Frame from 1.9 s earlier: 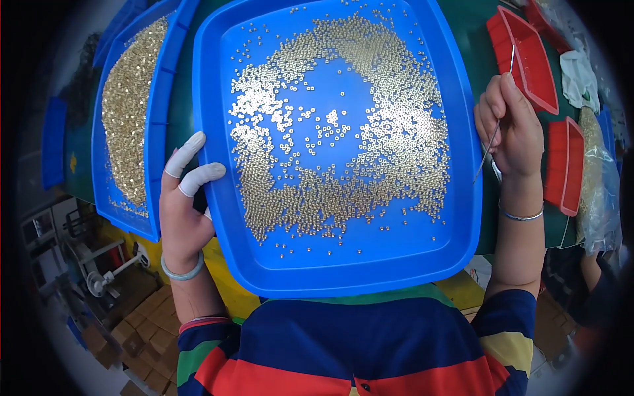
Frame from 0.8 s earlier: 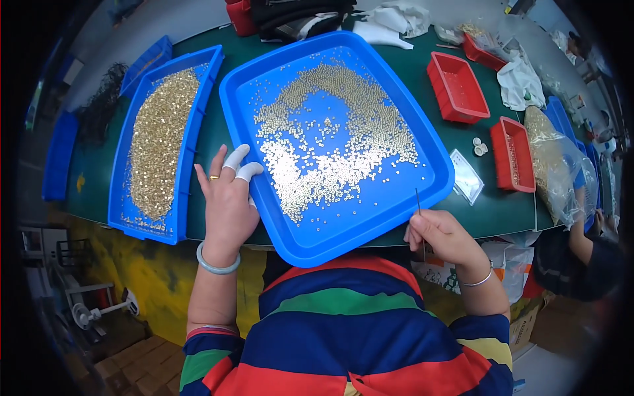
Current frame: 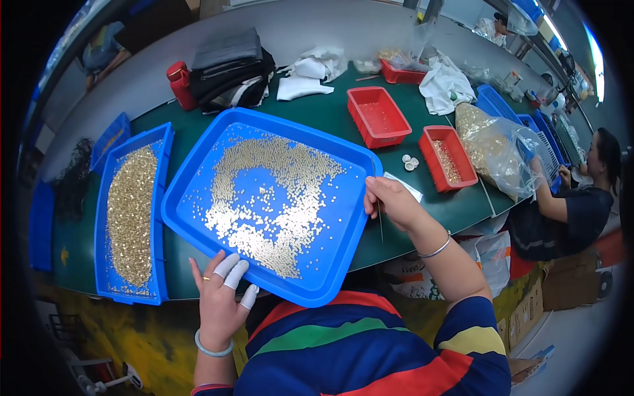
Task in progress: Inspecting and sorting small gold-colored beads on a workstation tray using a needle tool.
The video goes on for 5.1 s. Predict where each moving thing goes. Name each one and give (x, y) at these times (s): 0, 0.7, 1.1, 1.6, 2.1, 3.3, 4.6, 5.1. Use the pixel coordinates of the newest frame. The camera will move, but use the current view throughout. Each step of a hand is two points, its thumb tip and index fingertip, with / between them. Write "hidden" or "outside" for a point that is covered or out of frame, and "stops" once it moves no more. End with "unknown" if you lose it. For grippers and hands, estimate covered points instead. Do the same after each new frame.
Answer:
large blue tray of gold beads: (270, 201) (307, 164) (321, 160) (293, 171) (284, 182) (278, 170) (279, 178) (279, 180)
long metal needle tool: (378, 203) (386, 130) (395, 123) (364, 151) (364, 159) (336, 133) (333, 142) (331, 148)
left hand: (251, 286)/(244, 265) (326, 248)/(322, 232) (346, 224)/(341, 210) (291, 245)/(283, 228) (237, 249)/(235, 243) (228, 223)/(226, 223) (198, 228)/(193, 217) (198, 228)/(193, 217)
right hand: (369, 176)/(371, 198) (380, 109)/(374, 131) (392, 110)/(388, 133) (363, 125)/(362, 146) (364, 131)/(362, 153) (337, 112)/(334, 129) (327, 133)/(333, 151) (325, 143)/(334, 158)

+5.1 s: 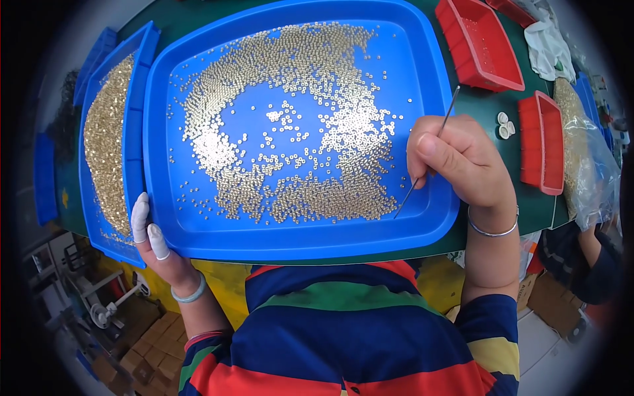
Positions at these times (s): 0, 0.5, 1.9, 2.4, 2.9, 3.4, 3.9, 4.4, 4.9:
large blue tray of gold beads: (297, 127) (291, 129) (277, 146) (269, 157) (239, 219) (222, 258) (239, 268) (248, 267) (280, 170)
long metal needle tool: (428, 152) (425, 165) (433, 310) (388, 367) (417, 343) (463, 291) (444, 244) (460, 202) (437, 174)
left hand: (150, 226)/(145, 200) (148, 227)/(142, 202) (146, 226)/(129, 202) (142, 243)/(121, 216) (185, 323)/(173, 311) (237, 366)/(229, 359) (344, 375)/(340, 366) (264, 343)/(253, 330) (166, 223)/(150, 195)
right hand: (420, 139)/(422, 173) (413, 155)/(421, 186) (418, 317)/(440, 311) (373, 384)/(391, 372) (410, 347)/(413, 342) (510, 247)/(472, 286) (509, 190)/(474, 241) (512, 170)/(478, 201) (485, 142)/(445, 165)

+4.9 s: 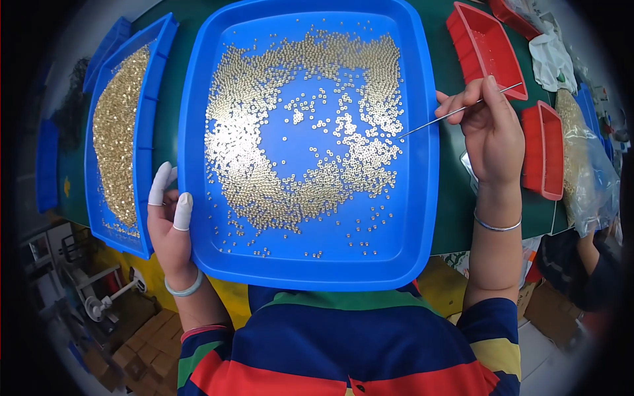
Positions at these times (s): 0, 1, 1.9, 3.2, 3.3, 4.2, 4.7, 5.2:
large blue tray of gold beads: (309, 139) (318, 123) stops
long metal needle tool: (462, 109) (476, 130) (475, 126) (473, 135) (472, 137) (471, 149) (488, 150) (523, 150)
left hand: (188, 196)/(171, 168) (374, 183)/(390, 165) (379, 181)/(390, 163) (371, 186)/(387, 170) (371, 186)/(387, 170) (378, 195)/(395, 182) (383, 202)/(405, 192) (401, 218)/(408, 207)
right hand: (492, 79)/(467, 99) (473, 114)/(458, 142) (471, 112)/(456, 138) (465, 126)/(454, 150) (465, 131)/(453, 154) (460, 148)/(452, 168) (484, 149)/(466, 165) (536, 131)/(506, 154)

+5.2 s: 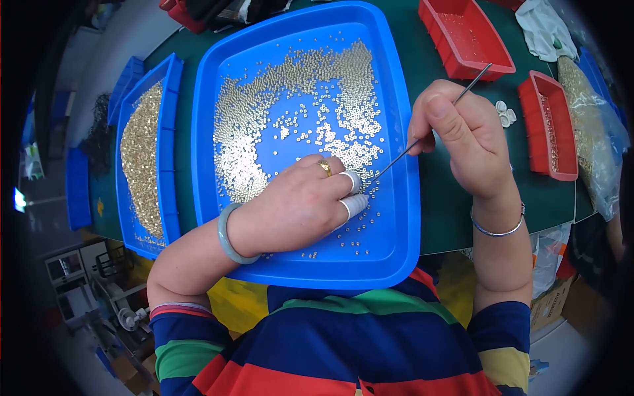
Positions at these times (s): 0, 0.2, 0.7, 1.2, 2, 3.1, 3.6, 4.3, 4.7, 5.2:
long metal needle tool: (433, 123) (437, 120) (496, 88) (538, 45) (594, 82) (574, 63) (593, 82) (581, 72) (598, 88) hidden
left hand: (348, 212)/(357, 202) (345, 212)/(361, 202) (356, 209)/(368, 203) (423, 129)/(416, 118) (492, 46)/outside (504, 35)/outside (498, 37)/outside (503, 37)/outside (490, 34)/(501, 21) outside/(502, 10)
right hand: (434, 97)/(420, 132) (443, 90)/(427, 128) (519, 56)/(488, 84) (557, 36)/(531, 34) unknown

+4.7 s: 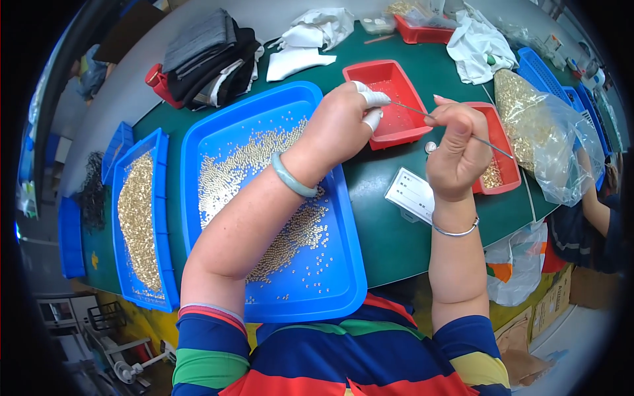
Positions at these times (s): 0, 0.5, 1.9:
long metal needle tool: (453, 127) (473, 112) (456, 114)
left hand: (375, 111)/(385, 94) (340, 96)/(354, 109) (263, 126)/(262, 118)
right hand: (454, 117)/(439, 113) (495, 108)/(465, 105) (471, 103)/(447, 107)

